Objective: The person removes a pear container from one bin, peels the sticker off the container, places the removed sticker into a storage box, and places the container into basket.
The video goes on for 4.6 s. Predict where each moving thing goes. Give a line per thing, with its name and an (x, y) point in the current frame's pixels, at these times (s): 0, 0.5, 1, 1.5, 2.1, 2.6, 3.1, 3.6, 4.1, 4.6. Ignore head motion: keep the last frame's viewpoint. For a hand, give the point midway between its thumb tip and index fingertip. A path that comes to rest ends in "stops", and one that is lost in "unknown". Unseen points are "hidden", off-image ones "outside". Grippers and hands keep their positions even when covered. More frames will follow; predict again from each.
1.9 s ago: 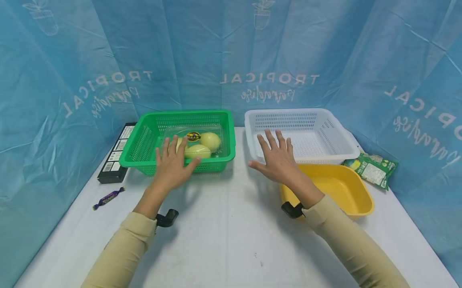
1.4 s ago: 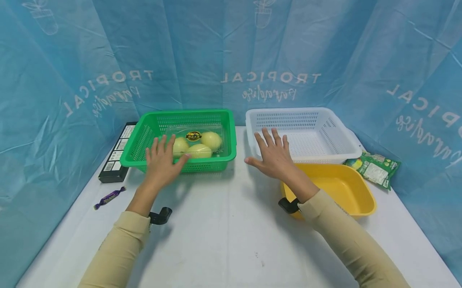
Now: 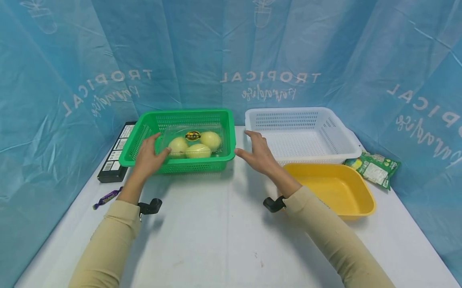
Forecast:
right hand: (235, 140) (228, 141) (225, 143) (223, 146) (222, 145) unknown

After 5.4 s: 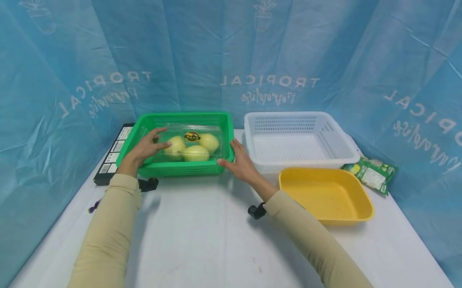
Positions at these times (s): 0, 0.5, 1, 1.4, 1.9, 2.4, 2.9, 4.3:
clear plastic container of pears: (191, 144) (192, 141) (192, 140) (192, 139) (192, 140) (192, 138) (188, 134) (177, 137)
black and gold sticker: (192, 137) (194, 134) (195, 133) (196, 132) (195, 132) (195, 129) (190, 124) (177, 124)
left hand: (165, 135) (166, 131) (167, 128) (167, 127) (166, 127) (165, 126) (158, 121) (133, 128)

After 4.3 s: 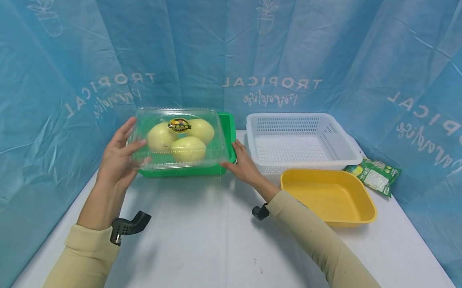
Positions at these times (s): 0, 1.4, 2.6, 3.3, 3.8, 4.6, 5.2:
clear plastic container of pears: (180, 138) (189, 187) (194, 215) (200, 216) (203, 217) (213, 219) (220, 219)
black and gold sticker: (180, 125) (189, 174) (194, 201) (200, 204) (202, 205) (212, 207) (219, 206)
left hand: (137, 128) (143, 179) (152, 204) (160, 208) (165, 209) (175, 211) (184, 211)

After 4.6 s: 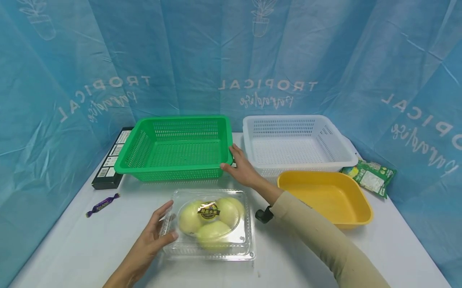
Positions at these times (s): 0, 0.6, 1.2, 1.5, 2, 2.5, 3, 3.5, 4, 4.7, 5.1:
clear plastic container of pears: (209, 222) (217, 222) stops
black and gold sticker: (209, 210) (215, 210) stops
left hand: (171, 215) (180, 215) (184, 215) stops
right hand: (222, 154) (223, 156) (224, 156) (225, 156) (227, 159) (228, 163) (223, 176) (213, 193) (207, 204) (206, 207) (208, 209)

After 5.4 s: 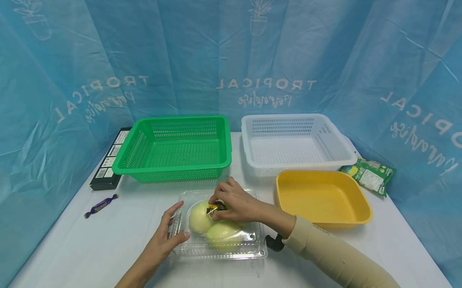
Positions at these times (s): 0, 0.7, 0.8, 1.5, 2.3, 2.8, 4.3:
black and gold sticker: (216, 208) (217, 208) (217, 209) (217, 208) (216, 210) (220, 205) (274, 181)
right hand: (207, 211) (209, 211) (208, 210) (211, 213) (212, 211) (216, 206) (269, 182)

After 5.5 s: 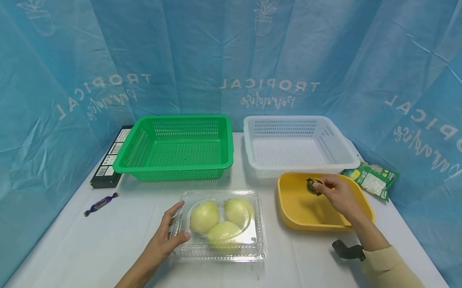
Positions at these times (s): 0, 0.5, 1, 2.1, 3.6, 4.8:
black and gold sticker: (314, 186) (313, 190) (311, 197) (310, 204) stops
right hand: (308, 186) (307, 190) (306, 196) (303, 202) (309, 187) (325, 163)

